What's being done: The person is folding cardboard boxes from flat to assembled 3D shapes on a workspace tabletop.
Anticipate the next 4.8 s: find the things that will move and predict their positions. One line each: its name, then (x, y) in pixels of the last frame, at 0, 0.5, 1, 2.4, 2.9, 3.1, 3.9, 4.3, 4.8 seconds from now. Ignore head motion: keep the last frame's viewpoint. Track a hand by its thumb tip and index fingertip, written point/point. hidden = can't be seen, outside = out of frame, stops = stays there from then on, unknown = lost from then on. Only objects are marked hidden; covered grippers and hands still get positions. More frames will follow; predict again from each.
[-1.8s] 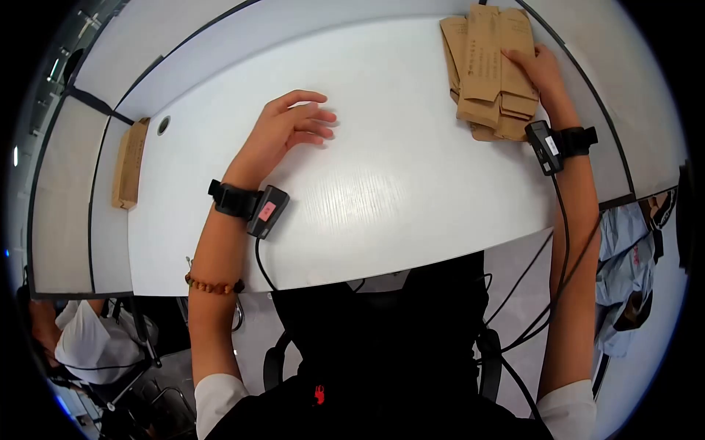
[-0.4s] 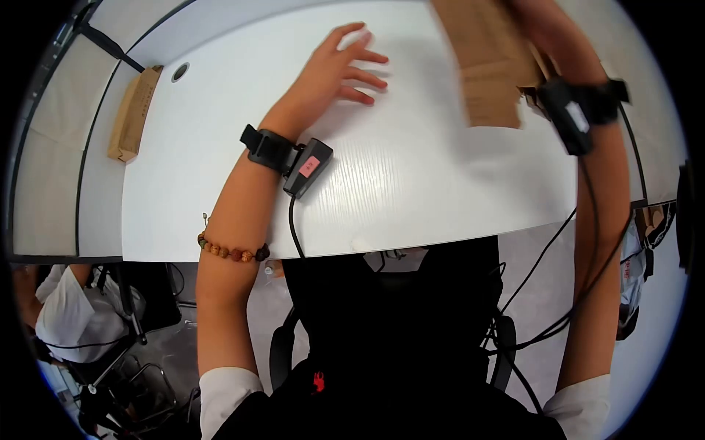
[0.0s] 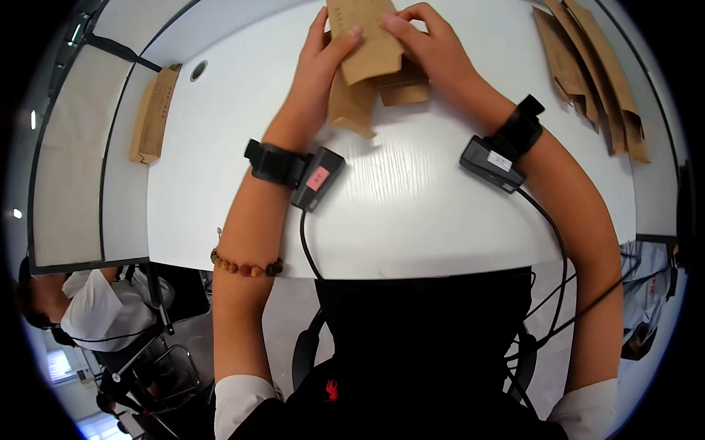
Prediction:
brown cardboard box with green panel: (369, 46) (235, 11) (383, 43) (365, 38) (363, 40) (361, 41) (352, 36) (357, 29) (357, 30)
left hand: (353, 28)/(341, 11) (302, 33)/outside (357, 72)/(347, 1) (353, 52)/(364, 26) (370, 86)/(370, 16) (360, 68)/(350, 10) (351, 57)/(331, 5) (361, 51)/(344, 3) (364, 50)/(344, 6)
right hand: (391, 24)/(395, 26) (364, 48)/outside (378, 46)/outside (380, 67)/(356, 16) (381, 61)/(366, 14) (375, 69)/(360, 14) (390, 66)/outside (393, 66)/outside (386, 68)/outside

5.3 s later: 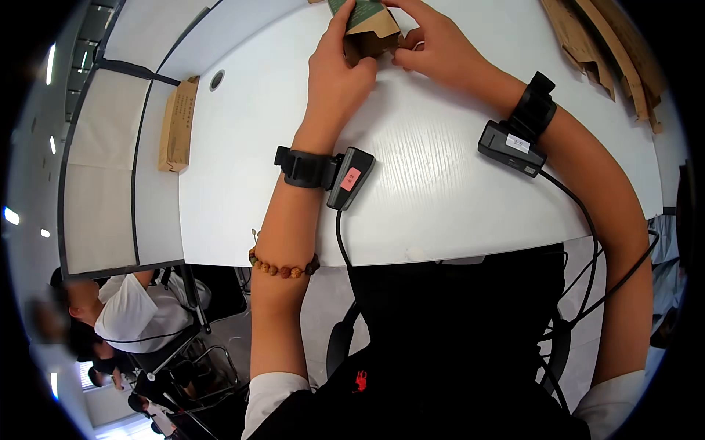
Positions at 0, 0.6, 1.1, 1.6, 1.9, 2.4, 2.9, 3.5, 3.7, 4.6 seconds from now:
left hand: (368, 56)/(350, 3) (379, 51)/(354, 1) (367, 50)/outside (358, 47)/(343, 8) (367, 47)/(346, 12) (382, 46)/(340, 14) (379, 38)/(352, 15) (380, 41)/(354, 16) (370, 50)/(357, 3) (378, 52)/(370, 10)
right hand: (399, 50)/outside (399, 44)/outside (412, 56)/outside (404, 52)/outside (404, 50)/outside (396, 48)/outside (392, 56)/(373, 6) (396, 52)/(368, 10) (393, 51)/(371, 9) (393, 48)/(387, 13)

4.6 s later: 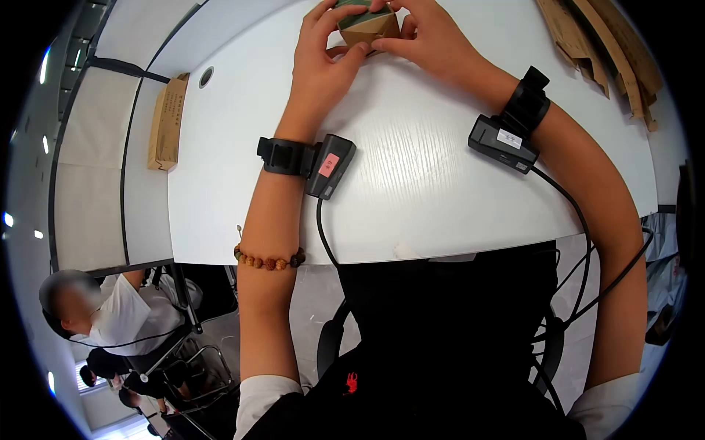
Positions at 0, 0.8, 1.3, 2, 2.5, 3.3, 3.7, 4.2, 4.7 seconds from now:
brown cardboard box with green panel: (366, 22) (289, 15) (299, 13) (322, 29) (347, 24) (377, 19) (376, 26) (377, 26) (383, 22)

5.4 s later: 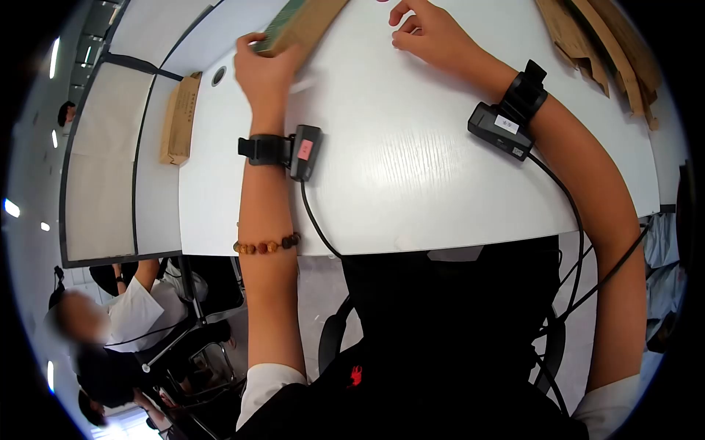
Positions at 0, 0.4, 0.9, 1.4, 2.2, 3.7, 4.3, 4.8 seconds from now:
brown cardboard box with green panel: (300, 22) (151, 109) (162, 105) (161, 110) (161, 116) stops
brown cardboard box with green panel: (573, 37) (573, 37) (573, 37) (573, 37) (586, 68) (415, 36) (352, 58) (351, 41)
left hand: (291, 45)/(259, 39) (153, 128)/(132, 140) (163, 142)/(142, 145) (157, 146)/(138, 154) (586, 67)/(586, 47) (361, 72)/(374, 41) (327, 40)/(347, 31) (355, 50)/(298, 16)
right hand: (402, 35)/(387, 1) (400, 30)/(386, 5) (392, 36)/(377, 19) (414, 38)/(395, 25) (421, 37)/(403, 22) outside (372, 55)/(362, 32) (373, 28)/outside

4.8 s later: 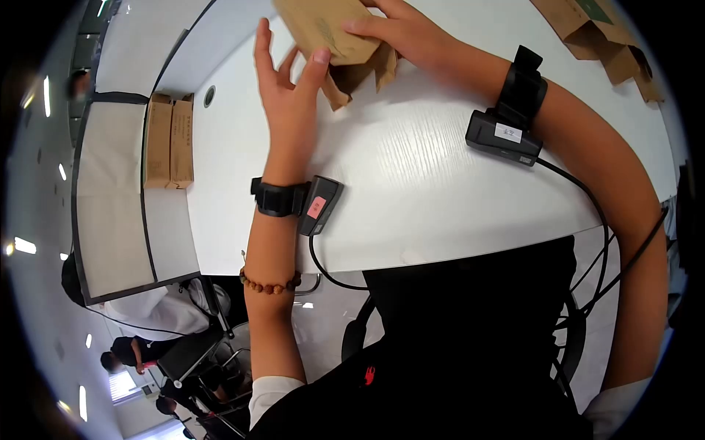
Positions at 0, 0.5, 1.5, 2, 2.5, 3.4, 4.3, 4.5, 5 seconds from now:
brown cardboard box with green panel: (333, 38) (310, 37) (344, 35) (333, 47) (332, 32) (328, 41) (323, 37) (323, 34) (311, 29)
left hand: (330, 51)/(266, 24) (328, 70)/(284, 26) (323, 66)/(321, 51) (320, 60)/(327, 64) (326, 63)/(314, 49) (333, 82)/(322, 46) (332, 74)/(313, 47) (344, 86)/(317, 35) (317, 65)/(312, 52)
right hand: (347, 23)/outside (340, 76)/(313, 4) (344, 85)/(326, 17) (342, 83)/(314, 45) (344, 73)/(323, 19) (354, 54)/(320, 15) (357, 50)/(324, 20) (360, 40)/(327, 8) (355, 42)/(323, 5)

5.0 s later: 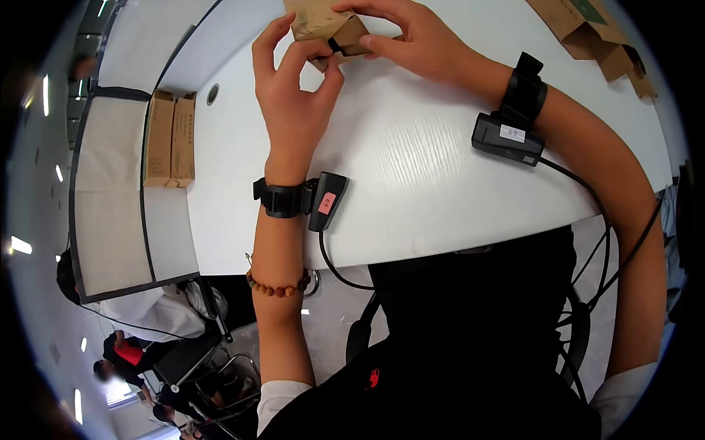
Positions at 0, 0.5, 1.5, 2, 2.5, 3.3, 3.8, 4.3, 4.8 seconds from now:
left hand: (331, 60)/(329, 46) (338, 60)/(323, 54) (339, 58)/(315, 53) (338, 57)/(311, 48) (330, 53)/(310, 45) (333, 56)/(305, 28) (339, 61)/(301, 10) (342, 68)/(317, 8) (346, 67)/(306, 17)
right hand: (370, 39)/(341, 2) (367, 43)/(333, 5) (372, 48)/(339, 14) (370, 50)/(340, 17) (371, 47)/(341, 15) (375, 46)/outside (360, 52)/outside (358, 66)/outside (367, 56)/outside

